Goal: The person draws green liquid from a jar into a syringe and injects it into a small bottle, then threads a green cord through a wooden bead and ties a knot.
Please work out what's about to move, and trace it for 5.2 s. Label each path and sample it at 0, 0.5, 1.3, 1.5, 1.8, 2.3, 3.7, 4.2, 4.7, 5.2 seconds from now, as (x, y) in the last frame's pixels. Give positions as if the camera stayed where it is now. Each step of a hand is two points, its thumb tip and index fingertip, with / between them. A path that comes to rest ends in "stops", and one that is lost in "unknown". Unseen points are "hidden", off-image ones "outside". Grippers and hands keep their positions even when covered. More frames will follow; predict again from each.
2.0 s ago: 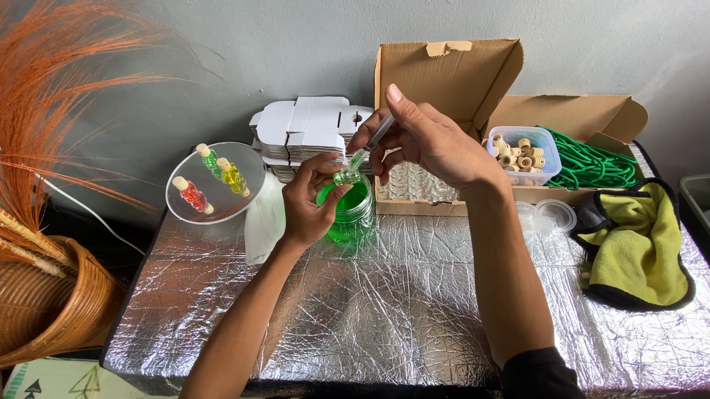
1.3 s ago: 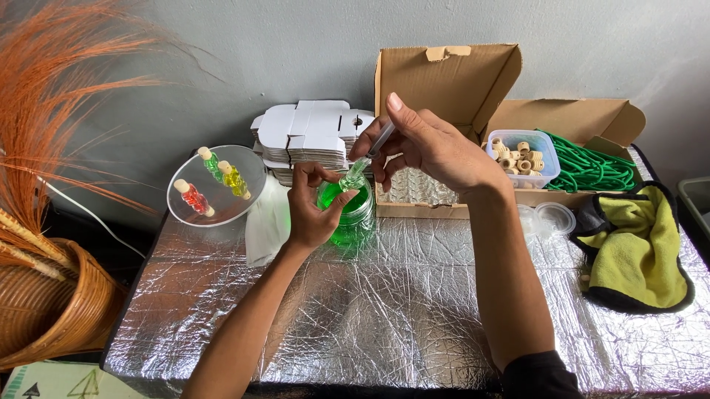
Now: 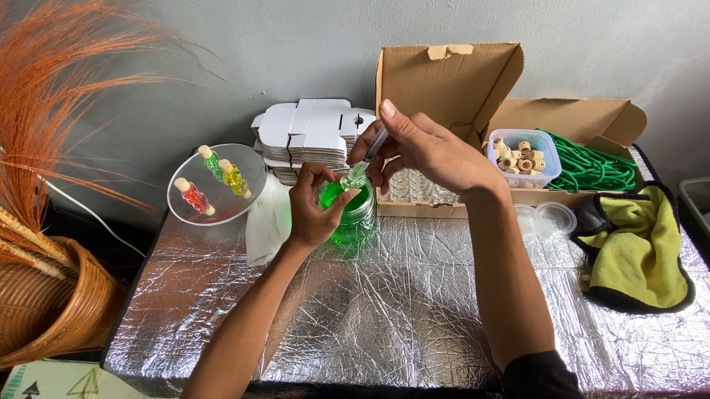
right hand: (385, 102)/(357, 164) (380, 102)/(353, 164) (389, 98)/(358, 158) (389, 96)/(358, 157) (388, 97)/(357, 158) (386, 100)/(358, 159) (383, 95)/(360, 150) (377, 102)/(361, 156) (371, 116)/(359, 165) (371, 110)/(357, 160)

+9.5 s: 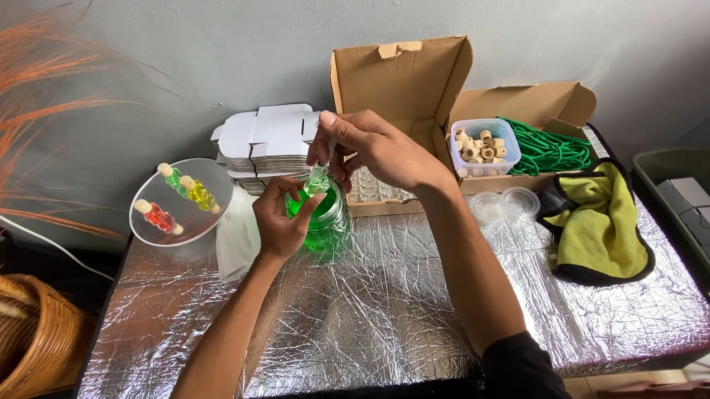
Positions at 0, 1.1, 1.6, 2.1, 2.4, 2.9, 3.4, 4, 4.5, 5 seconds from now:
clear plastic syringe: (326, 150) (336, 132) (528, 68) (559, 171) (538, 178) (529, 187) (514, 188) stops
small glass bottle: (317, 183) (314, 186) (324, 192) (408, 233) (406, 233) (401, 233) (402, 236) (400, 233) stops
left hand: (322, 195)/(298, 201) (319, 195)/(308, 175) (328, 203)/(320, 182) (408, 241)/(404, 226) (406, 238)/(402, 224) (403, 240)/(399, 228) (401, 244)/(398, 227) (402, 241)/(398, 220) stops
right hand: (321, 112)/(320, 164) (362, 74)/(347, 120) (608, 17)/(564, 56) (583, 138)/(557, 165) (550, 142)/(528, 177) (542, 149)/(520, 181) (530, 151)/(527, 172) (492, 139)/(489, 149) (500, 138)/(496, 140) (489, 152)/(488, 150)

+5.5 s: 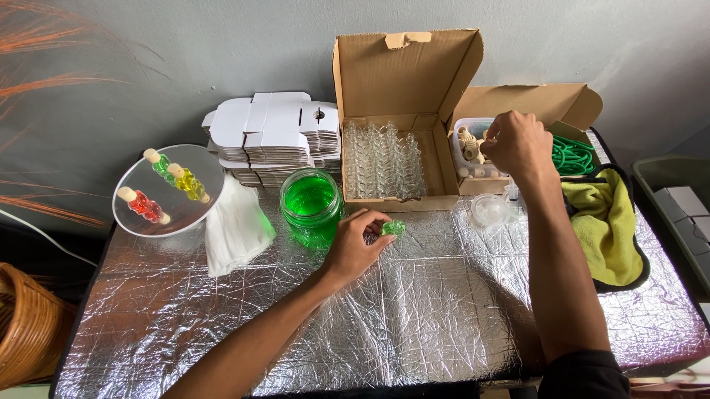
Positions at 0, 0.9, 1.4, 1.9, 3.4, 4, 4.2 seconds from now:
short green cord: hidden hidden hidden hidden (466, 273) (460, 269) (455, 255)
left hand: (390, 238)/(389, 224) (402, 255)/(386, 222) (390, 236)/(397, 223) (395, 243)/(396, 229) (395, 246)/(396, 229) (401, 245)/(403, 230) (401, 244)/(406, 232)
right hand: (492, 146)/(490, 140) (396, 238)/(395, 230) (502, 139)/(500, 135) (531, 156)/(530, 171) (452, 264)/(441, 257) (438, 251)/(428, 247) (429, 239)/(421, 238)

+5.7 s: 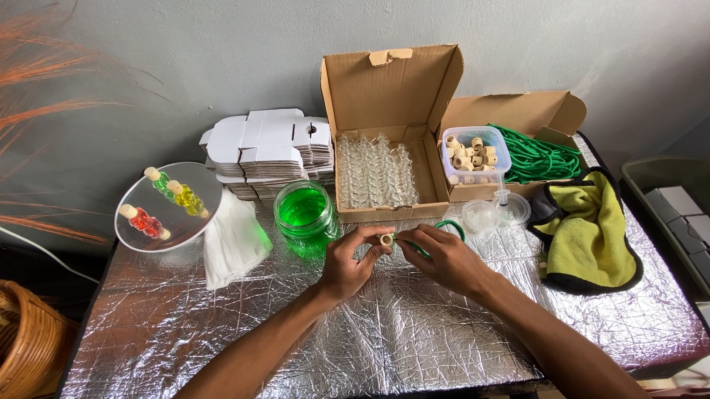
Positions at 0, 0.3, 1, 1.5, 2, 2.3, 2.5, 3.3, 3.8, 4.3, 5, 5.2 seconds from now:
short green cord: (448, 225) (448, 224) (440, 225) (438, 226) (437, 226) (434, 228) (430, 226) (406, 231) stops

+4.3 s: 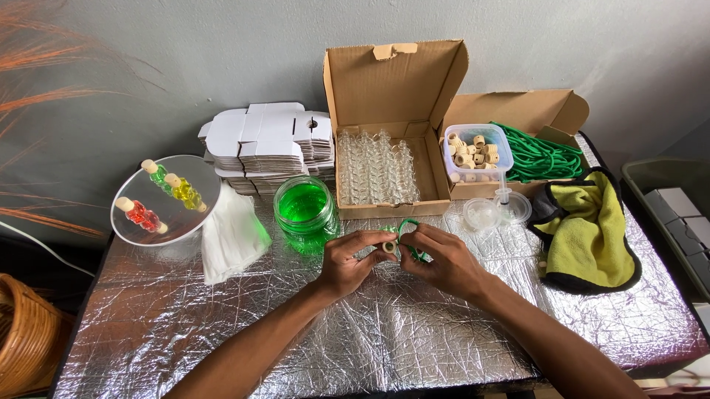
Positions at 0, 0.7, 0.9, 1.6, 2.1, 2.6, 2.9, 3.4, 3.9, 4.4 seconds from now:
wooden bead cap: (388, 247) (387, 245) (387, 246) (387, 244) (391, 247) (393, 247) (393, 247) (374, 244) (370, 243) hidden
short green cord: (407, 224) (406, 227) (405, 229) (405, 229) (406, 269) (403, 272) (404, 272) (400, 257) (396, 268) (406, 272)
left hand: (395, 254)/(395, 238) (393, 251)/(394, 237) (393, 251)/(395, 238) (393, 253)/(395, 237) (394, 253)/(393, 232) (393, 255)/(396, 237) (394, 253)/(398, 239) (378, 240)/(377, 241) (383, 247)/(384, 241) (384, 243)/(384, 251)
right hand: (401, 250)/(398, 247) (398, 249)/(394, 253) (400, 250)/(395, 253) (400, 249)/(396, 253) (401, 248)/(395, 254) (401, 250)/(396, 231) (402, 247)/(398, 231) (410, 243)/(401, 235) (400, 257)/(395, 264) (415, 251)/(411, 261)

